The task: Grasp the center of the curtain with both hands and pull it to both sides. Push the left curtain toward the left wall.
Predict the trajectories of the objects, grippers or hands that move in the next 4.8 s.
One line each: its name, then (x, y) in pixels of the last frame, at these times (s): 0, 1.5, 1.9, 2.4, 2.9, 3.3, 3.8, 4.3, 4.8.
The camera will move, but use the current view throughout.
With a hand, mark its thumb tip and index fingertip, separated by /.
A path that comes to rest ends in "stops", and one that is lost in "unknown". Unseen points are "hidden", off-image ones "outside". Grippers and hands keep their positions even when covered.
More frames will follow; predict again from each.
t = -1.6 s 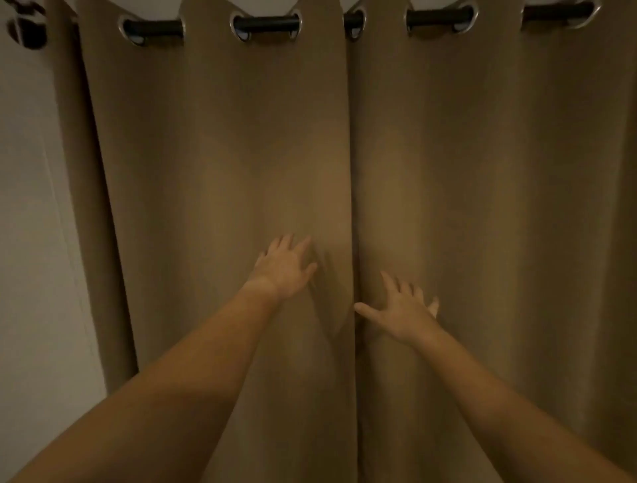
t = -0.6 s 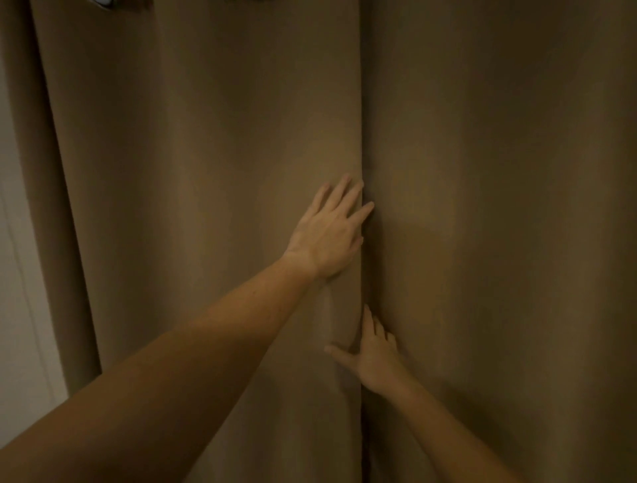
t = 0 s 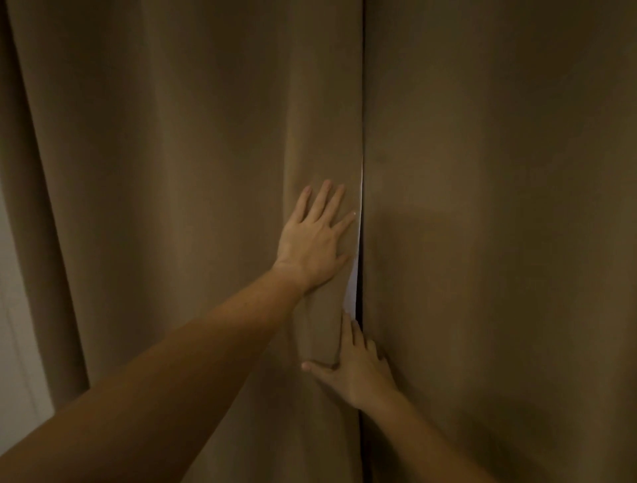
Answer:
brown curtain panel: (199, 219) (111, 230) (93, 235) (66, 234) (48, 242) (65, 247) (100, 253) (109, 257) (109, 257)
left hand: (355, 247)/(357, 203) (138, 238)/(138, 199) (100, 239)/(102, 202) (53, 236)/(63, 202) (37, 235)/(47, 202) (56, 243)/(65, 209) (120, 247)/(124, 214) (201, 240)/(204, 207) (293, 234)/(295, 200)
right hand: (301, 362)/(346, 308) (76, 355)/(145, 294) (43, 352)/(107, 294) (3, 355)/(74, 295) outside/(49, 299) (6, 371)/(70, 311) (83, 372)/(136, 316) (172, 368)/(208, 315) (251, 362)/(276, 308)

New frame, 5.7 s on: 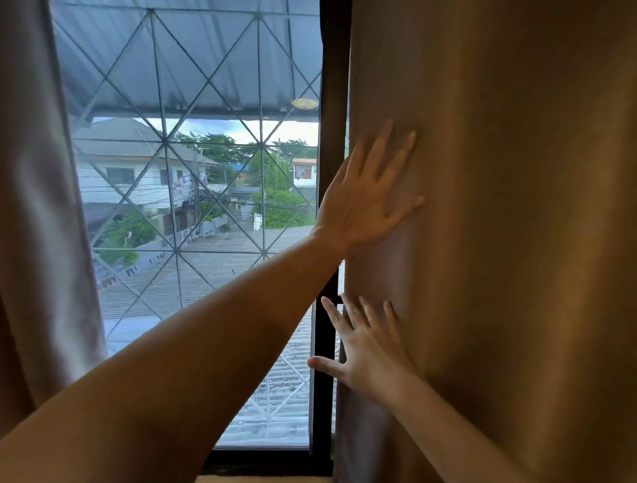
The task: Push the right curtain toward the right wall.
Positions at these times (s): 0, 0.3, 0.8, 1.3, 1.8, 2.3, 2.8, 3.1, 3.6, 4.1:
brown curtain panel: (493, 239) (484, 235) (485, 241) (527, 229) (631, 232) outside outside outside outside outside
left hand: (421, 194)/(405, 135) (429, 200)/(414, 142) (431, 206)/(419, 148) (472, 207)/(457, 149) (557, 206)/(535, 151) (623, 207)/(608, 154) outside outside outside outside
right hand: (309, 356)/(327, 292) (316, 338)/(335, 283) (324, 329)/(343, 278) (364, 330)/(376, 277) (452, 333)/(453, 281) (514, 323)/(517, 274) (557, 317)/(563, 272) (593, 315)/(586, 273) outside/(636, 278) outside

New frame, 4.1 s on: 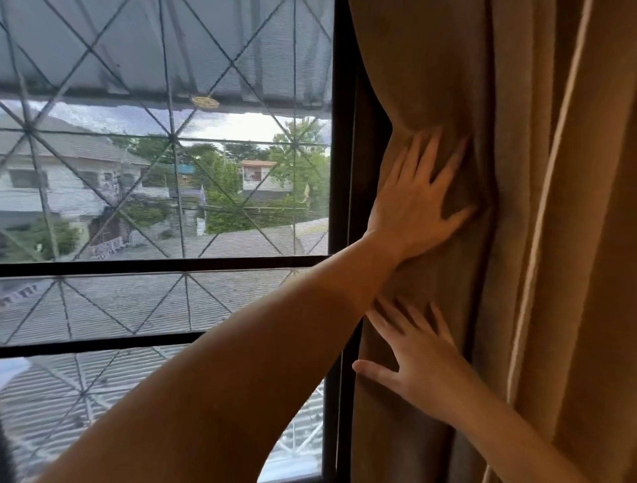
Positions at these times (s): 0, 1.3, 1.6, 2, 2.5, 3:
brown curtain panel: (506, 239) (573, 239) (576, 245) (548, 261) (495, 292) (358, 348)
left hand: (474, 204)/(453, 141) (523, 196)/(504, 140) (520, 196)/(500, 142) (490, 206)/(477, 156) (435, 233)/(434, 181) (249, 265)/(256, 202)
right hand: (355, 360)/(366, 295) (409, 356)/(414, 298) (409, 356)/(414, 299) (383, 379)/(391, 314) (306, 414)/(318, 345) (95, 469)/(143, 371)

